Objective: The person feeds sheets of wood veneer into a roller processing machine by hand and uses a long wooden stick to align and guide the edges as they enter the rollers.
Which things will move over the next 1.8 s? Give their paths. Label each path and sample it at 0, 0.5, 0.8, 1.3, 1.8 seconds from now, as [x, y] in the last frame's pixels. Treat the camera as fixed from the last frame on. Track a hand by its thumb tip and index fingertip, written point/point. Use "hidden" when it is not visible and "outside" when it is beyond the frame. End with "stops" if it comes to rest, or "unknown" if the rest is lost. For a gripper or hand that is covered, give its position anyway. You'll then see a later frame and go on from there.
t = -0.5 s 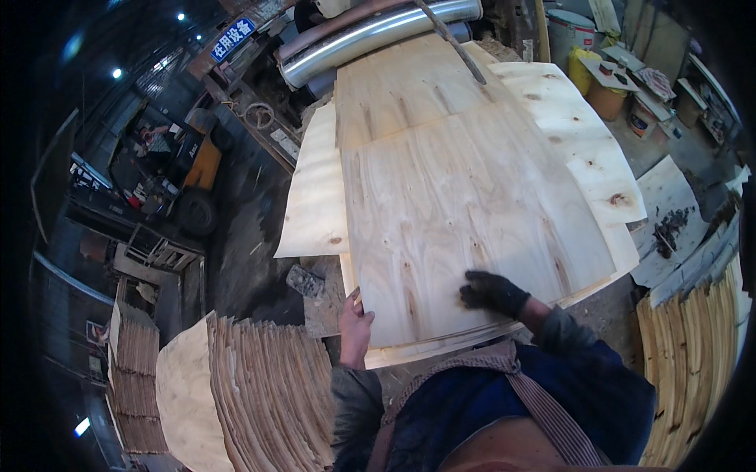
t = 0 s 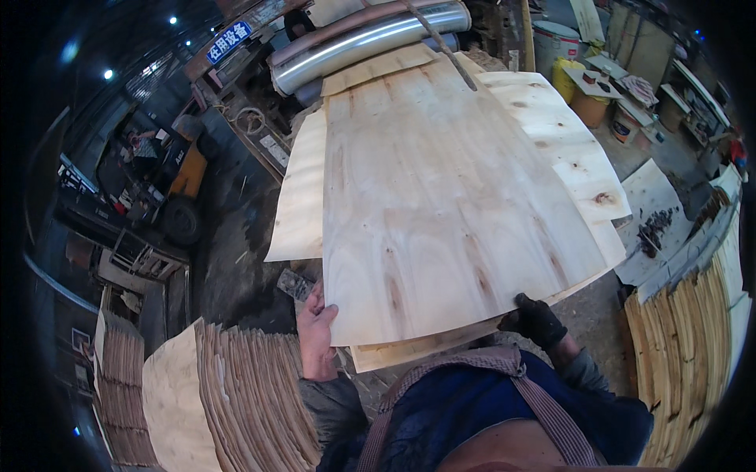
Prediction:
large pale wood veneer sheet: [431, 189] [423, 157] [416, 151] [439, 162] [464, 135]
long wooden stick: [439, 41] [439, 41] [439, 41] [439, 41] [444, 3]
left hand: [335, 307]/[326, 282] [377, 325]/[352, 313] [366, 325]/[351, 316] [411, 218]/[393, 205] [450, 75]/[446, 77]
right hand: [519, 298]/[508, 309] [471, 226]/[464, 234] [458, 214]/[451, 216] [536, 241]/[522, 250] [580, 164]/[570, 168]

